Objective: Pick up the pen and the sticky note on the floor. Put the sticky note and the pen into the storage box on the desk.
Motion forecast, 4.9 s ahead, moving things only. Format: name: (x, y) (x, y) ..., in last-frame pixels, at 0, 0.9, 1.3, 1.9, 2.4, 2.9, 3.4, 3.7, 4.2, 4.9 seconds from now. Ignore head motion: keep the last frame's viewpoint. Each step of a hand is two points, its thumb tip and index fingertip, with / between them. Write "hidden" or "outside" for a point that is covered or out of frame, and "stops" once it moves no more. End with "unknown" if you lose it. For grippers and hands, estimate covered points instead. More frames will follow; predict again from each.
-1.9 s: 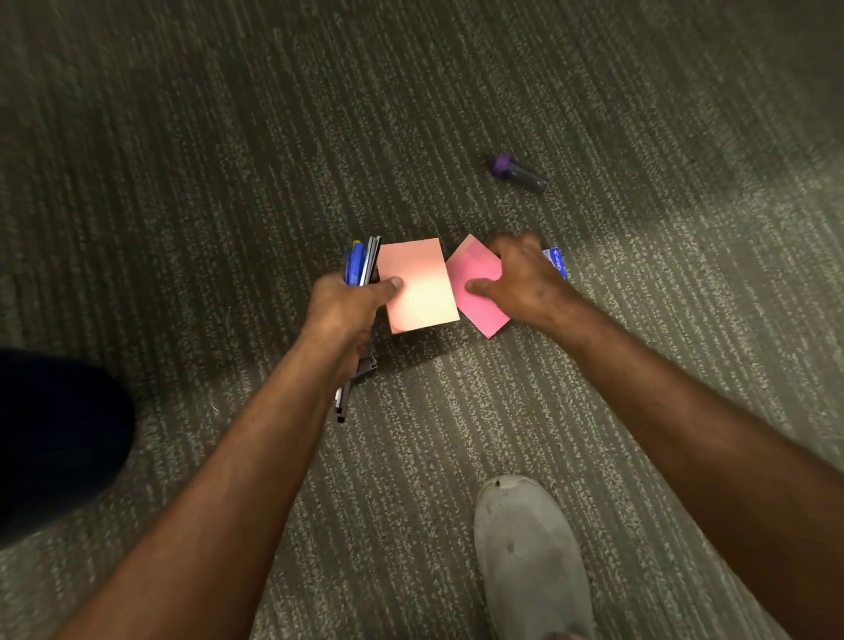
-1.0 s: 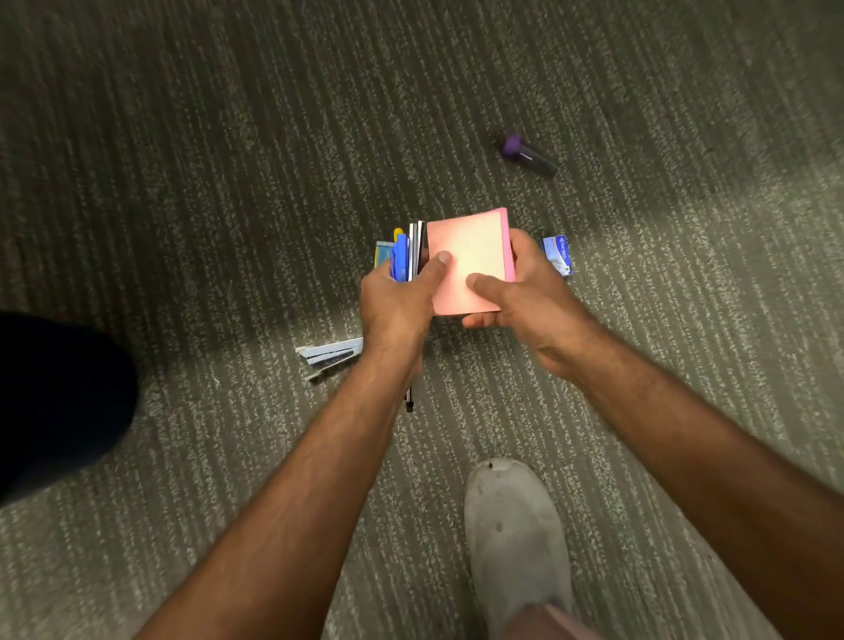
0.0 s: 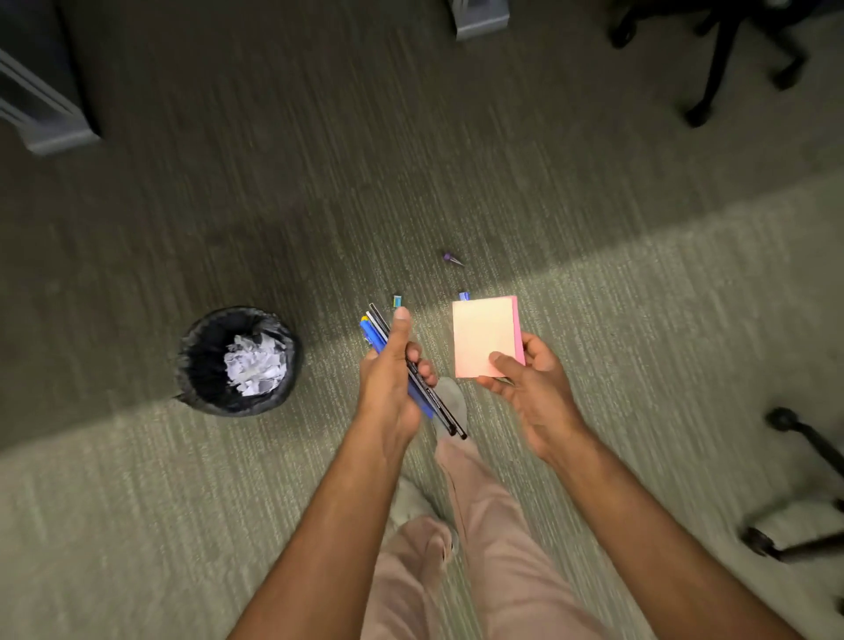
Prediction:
peach sticky note pad: (484, 337) outside outside outside outside outside outside outside outside outside
pink sticky note pad: (518, 330) outside outside hidden hidden hidden hidden hidden hidden hidden
blue and yellow pens: (396, 367) outside hidden outside outside outside outside outside outside outside
black and silver striped pencils: (418, 373) outside outside outside outside outside outside outside outside outside
left hand: (408, 310)/(406, 346) outside unknown
right hand: (496, 364)/(502, 340) outside outside outside outside outside outside outside outside outside

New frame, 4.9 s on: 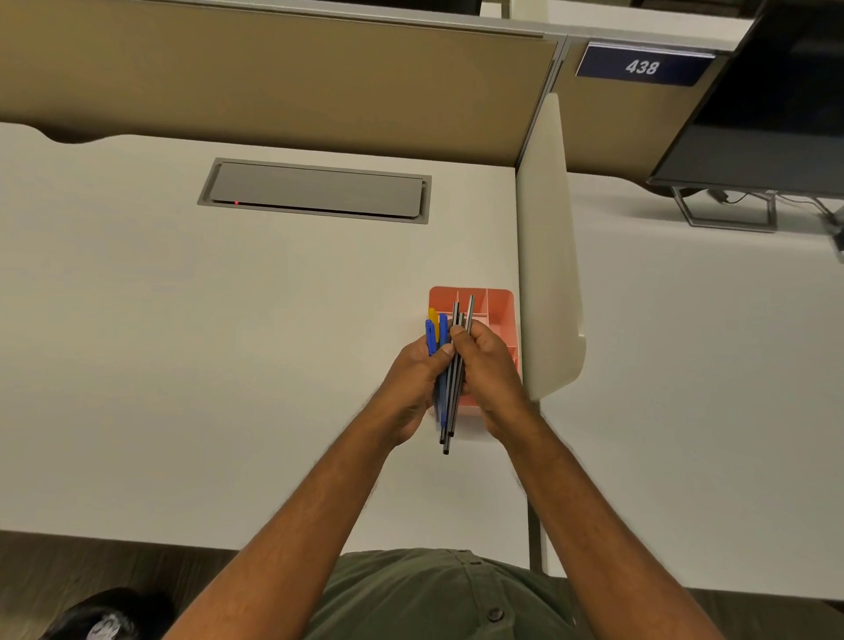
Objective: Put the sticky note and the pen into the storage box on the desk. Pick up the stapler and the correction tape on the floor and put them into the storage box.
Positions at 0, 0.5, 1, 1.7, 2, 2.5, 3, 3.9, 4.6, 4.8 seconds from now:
blue and yellow pens: (438, 359) (419, 331) (417, 252) (428, 268) (427, 287) (434, 287) (434, 287) (434, 287) hidden hidden
black and silver striped pencils: (456, 373) (504, 315) (525, 252) (491, 278) (486, 287) (487, 284) (487, 284) (487, 284) hidden hidden
left hand: (449, 336)/(458, 330) (428, 309)/(440, 310) (422, 242)/(426, 233) (437, 261)/(447, 252) (437, 279)/(445, 267) (445, 288)/(429, 267) (409, 370)/(386, 335) outside outside outside
right hand: (460, 322)/(441, 323) (524, 277)/(504, 274) (538, 231)/(531, 219) (495, 269)/(488, 260) (489, 283)/(491, 260) (493, 290)/(519, 251) (454, 376)/(478, 334) outside outside outside

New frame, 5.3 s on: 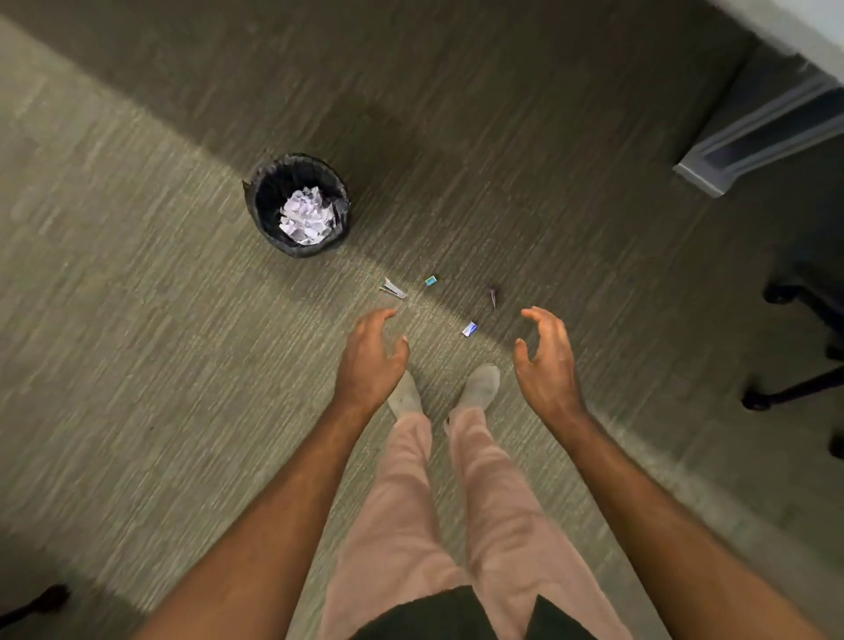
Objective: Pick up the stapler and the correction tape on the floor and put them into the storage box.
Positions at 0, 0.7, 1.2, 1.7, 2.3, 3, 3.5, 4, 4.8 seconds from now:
small grey stapler: (393, 289) (393, 289) (393, 289) (393, 289) (393, 289) (395, 290) (399, 298) (435, 331) (510, 334)
clear tube with purple cap: (493, 297) (493, 297) (493, 297) (490, 298) (425, 300) (384, 289) (389, 292) (421, 325) (486, 331)
blue and white eraser: (470, 329) (470, 329) (470, 329) (470, 329) (470, 329) (471, 327) (465, 322) (448, 320) hidden
left hand: (404, 341)/(395, 315) (437, 321)/(428, 304) (440, 301)/(434, 278) (440, 296)/(441, 292) (434, 295)/(438, 303) (395, 283)/(384, 290) (401, 293)/(392, 294) (437, 325)/(428, 327) (521, 349)/(510, 322)
right hand: (521, 346)/(524, 316) (492, 322)/(499, 304) (488, 311)/(492, 288) (488, 305)/(489, 290) (429, 315)/(432, 306) (461, 325)/(478, 319) (457, 326)/(464, 315) (440, 323)/(441, 316) (504, 334)/(504, 305)

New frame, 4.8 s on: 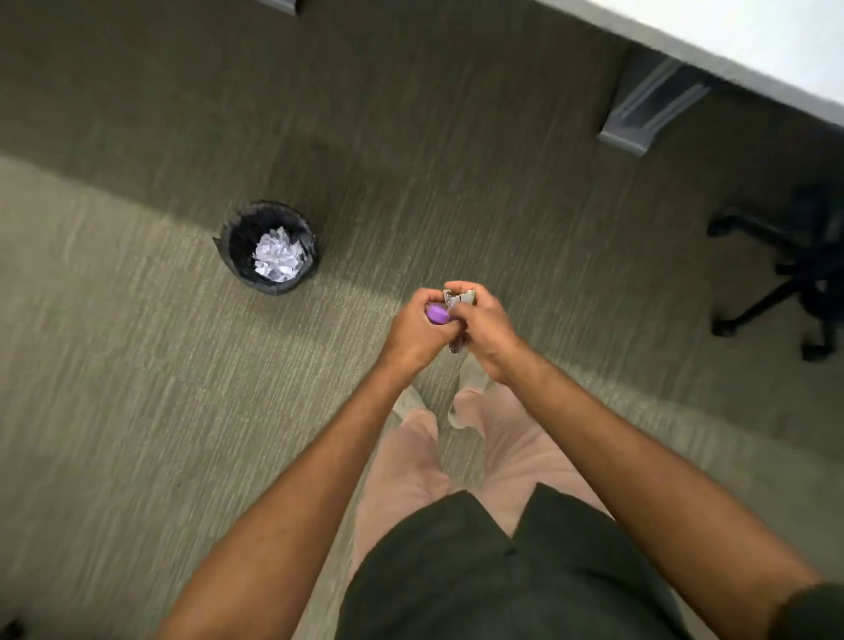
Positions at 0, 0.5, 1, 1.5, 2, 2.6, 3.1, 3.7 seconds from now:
small grey stapler: (459, 313) (674, 186) outside outside outside outside outside outside
clear tube with purple cap: (437, 314) (657, 156) outside outside outside outside outside hidden
left hand: (466, 322)/(454, 302) (678, 159)/(682, 147) outside outside outside outside outside outside
right hand: (453, 314)/(448, 291) (681, 173)/(681, 135) outside outside outside outside outside outside

